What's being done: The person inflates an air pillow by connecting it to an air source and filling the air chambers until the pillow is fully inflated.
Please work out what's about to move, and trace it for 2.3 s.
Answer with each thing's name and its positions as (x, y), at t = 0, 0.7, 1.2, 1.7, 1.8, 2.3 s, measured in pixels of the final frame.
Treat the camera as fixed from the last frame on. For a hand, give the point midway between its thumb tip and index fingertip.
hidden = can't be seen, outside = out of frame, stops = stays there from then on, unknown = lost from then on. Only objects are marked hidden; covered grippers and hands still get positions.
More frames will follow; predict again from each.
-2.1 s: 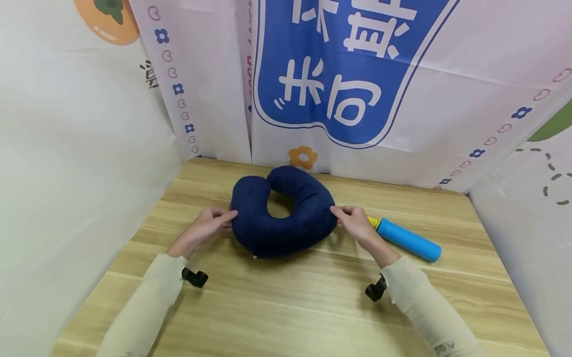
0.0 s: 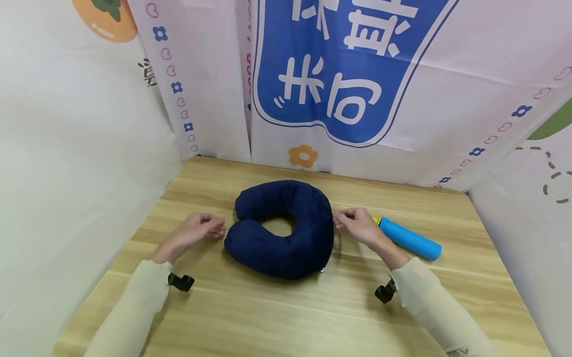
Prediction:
left hand: (219, 221) (231, 203) (219, 234) (226, 208) (229, 208) unknown
right hand: (326, 216) (324, 234) (325, 213) (331, 243) (324, 253) unknown

